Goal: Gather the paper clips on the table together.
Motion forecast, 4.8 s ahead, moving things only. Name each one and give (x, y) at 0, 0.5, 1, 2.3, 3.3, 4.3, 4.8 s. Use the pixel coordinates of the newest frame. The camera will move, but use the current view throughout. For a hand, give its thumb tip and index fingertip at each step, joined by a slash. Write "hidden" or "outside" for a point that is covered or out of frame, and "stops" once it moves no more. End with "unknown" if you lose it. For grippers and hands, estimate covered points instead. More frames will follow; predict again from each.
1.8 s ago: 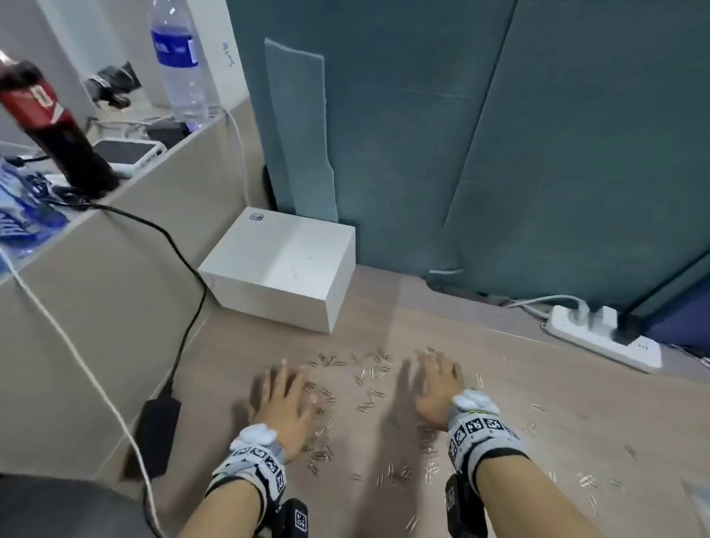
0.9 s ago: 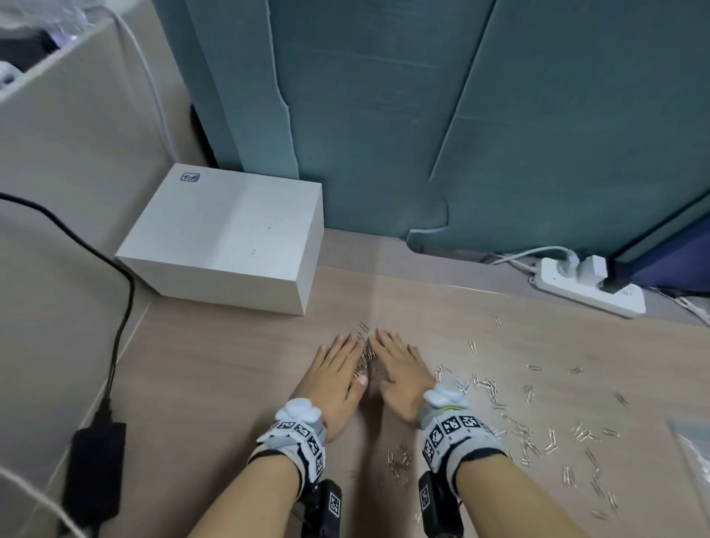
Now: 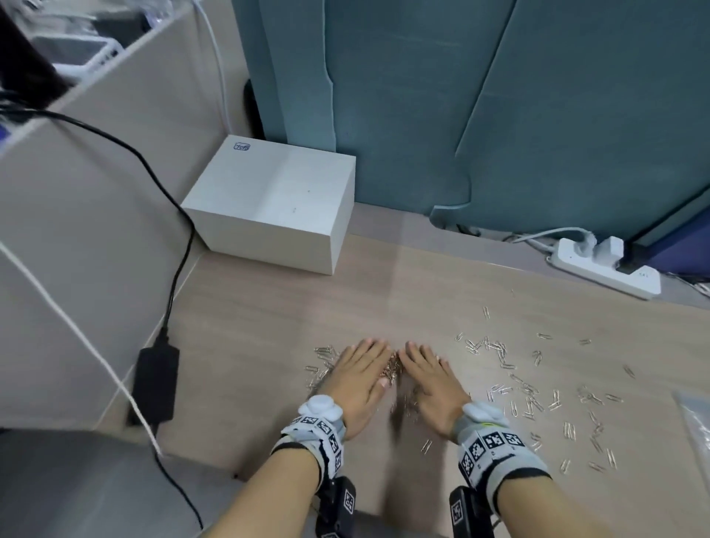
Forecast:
silver paper clips: (394, 372) (425, 376) (486, 389) (514, 408) (522, 406) (529, 404) (527, 409)
left hand: (382, 377)/(388, 345) (400, 385)/(383, 348) (471, 376)/(459, 339) (557, 349)/(557, 313) (526, 381)/(539, 349) (521, 417)/(523, 364) (522, 436)/(528, 377)
right hand: (420, 392)/(401, 344) (521, 420)/(552, 389) (553, 426)/(576, 388) (609, 383)/(626, 356) (581, 406)/(581, 372) (550, 469)/(540, 430) (524, 454)/(523, 438)

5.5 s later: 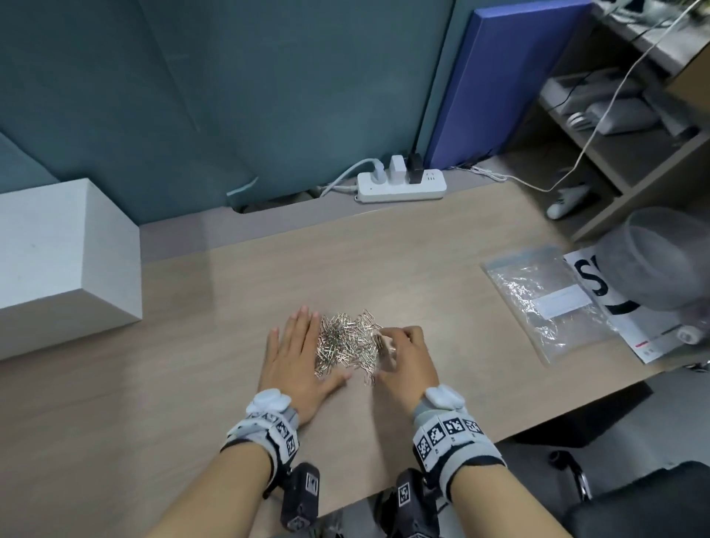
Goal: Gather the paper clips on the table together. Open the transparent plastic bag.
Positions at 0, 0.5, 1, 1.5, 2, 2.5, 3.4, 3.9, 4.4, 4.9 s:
silver paper clips: (348, 341) (360, 336) (359, 323) (345, 326) (331, 330) stops
transparent zip plastic bag: (548, 302) (548, 302) (548, 302) (548, 302) (540, 273) (509, 267) (485, 240) (495, 225) (474, 241) (477, 245)
left hand: (349, 369)/(315, 315) (370, 374)/(345, 306) (357, 332)/(338, 296) (384, 311)/(382, 277) (429, 276)/(429, 270) (433, 283)/(432, 280) (448, 264)/(460, 266) (474, 258)/(481, 255) (448, 263)/(452, 244) (451, 257)/(463, 236)
right hand: (385, 370)/(376, 337) (390, 351)/(386, 325) (379, 352)/(377, 317) (454, 329)/(459, 307) (499, 297)/(492, 276) (455, 279)/(465, 270) (466, 269)/(466, 255) (473, 250)/(482, 251) (500, 241)/(495, 248) (493, 217)/(498, 216)

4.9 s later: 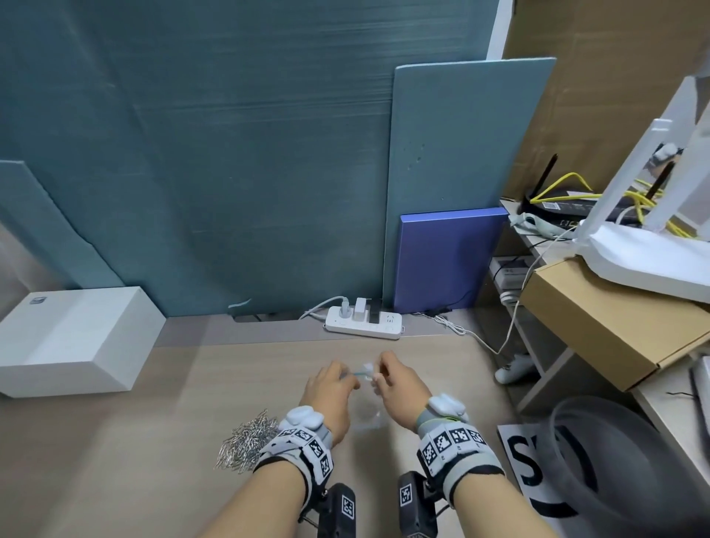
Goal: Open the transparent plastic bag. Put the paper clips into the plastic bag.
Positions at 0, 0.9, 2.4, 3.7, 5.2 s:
silver paper clips: (246, 443) (246, 443) (246, 443) (271, 446) (249, 441)
transparent zip plastic bag: (366, 397) (367, 405) (356, 416) (328, 422) (361, 414)
left hand: (340, 403)/(359, 386) (344, 404)/(354, 410) (353, 436)/(345, 393) (268, 432)/(268, 429) (292, 479)/(320, 454)
right hand: (377, 376)/(376, 376) (373, 399)/(382, 408) (358, 440)/(369, 421) (344, 407)/(346, 396) (386, 408)/(380, 396)

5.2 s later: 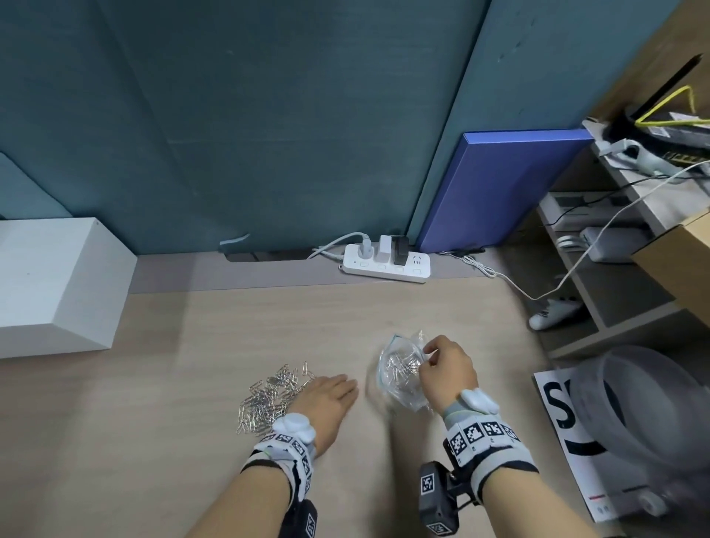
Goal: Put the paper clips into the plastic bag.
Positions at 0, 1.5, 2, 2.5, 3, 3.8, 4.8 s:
silver paper clips: (272, 400) (254, 409) (289, 394) (285, 376) (291, 388) (347, 379) (307, 393)
transparent zip plastic bag: (404, 372) (367, 382) (364, 382) (357, 384) (357, 384) (359, 379) (352, 383)
left hand: (326, 436)/(353, 409) (313, 391)/(310, 356) (269, 403)/(277, 387) (321, 381)/(322, 378) (307, 407)/(288, 374) (347, 385)/(347, 376) (313, 393)/(311, 391)
right hand: (433, 366)/(424, 353) (382, 378)/(384, 364) (379, 385)/(378, 368) (375, 385)/(372, 371) (375, 384)/(372, 371) (370, 382)/(368, 369) (368, 387)/(365, 373)

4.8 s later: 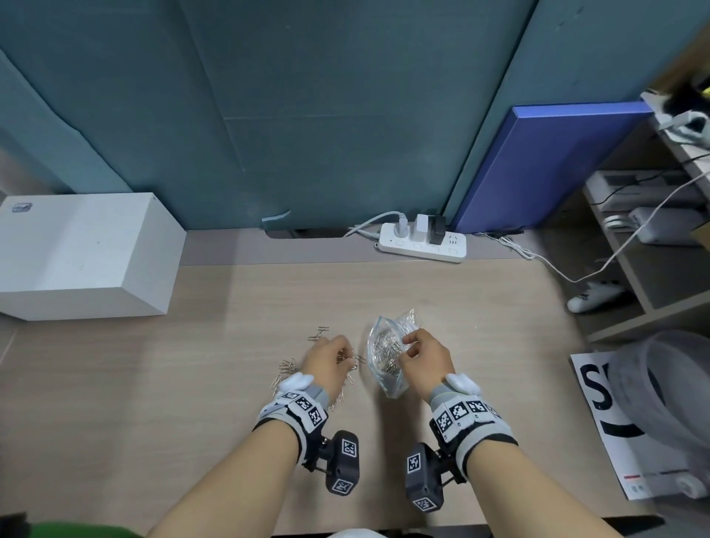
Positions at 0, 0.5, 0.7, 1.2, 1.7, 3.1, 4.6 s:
silver paper clips: (346, 361) (333, 368) (331, 368) (342, 362) (382, 362) (398, 348) (390, 341)
left hand: (351, 361)/(351, 359) (336, 387)/(314, 344) (323, 385)/(310, 354) (341, 379)/(341, 363) (379, 356)/(383, 350) (349, 351)/(350, 326) (333, 356)/(333, 343)
right hand: (405, 357)/(402, 344) (405, 356)/(400, 344) (403, 355)/(399, 345) (402, 358)/(397, 345) (397, 359)/(397, 348) (422, 349)/(416, 336) (406, 345)/(407, 341)

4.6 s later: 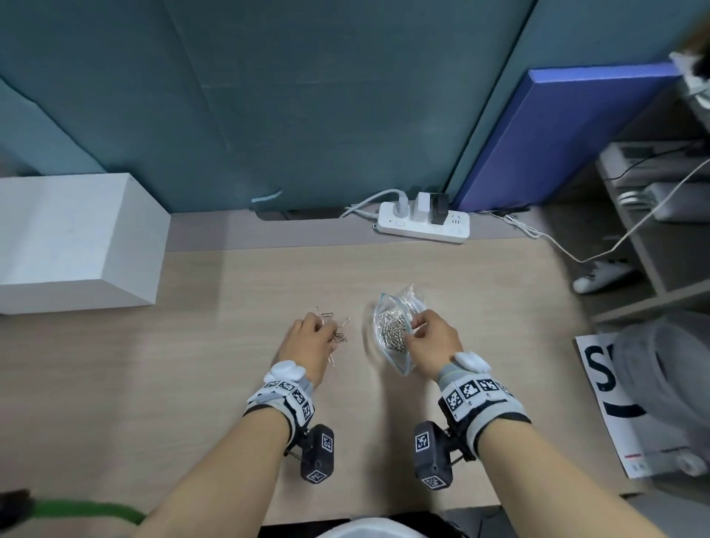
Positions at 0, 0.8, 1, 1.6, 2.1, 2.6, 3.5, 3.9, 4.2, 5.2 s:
left hand: (334, 345)/(334, 332) (360, 335)/(361, 320) (341, 372)/(330, 323) (332, 348)/(339, 344) (362, 346)/(356, 323) (335, 353)/(332, 331) (341, 336)/(349, 332) (389, 338)/(391, 320) (338, 340)/(350, 317) (344, 356)/(350, 337)

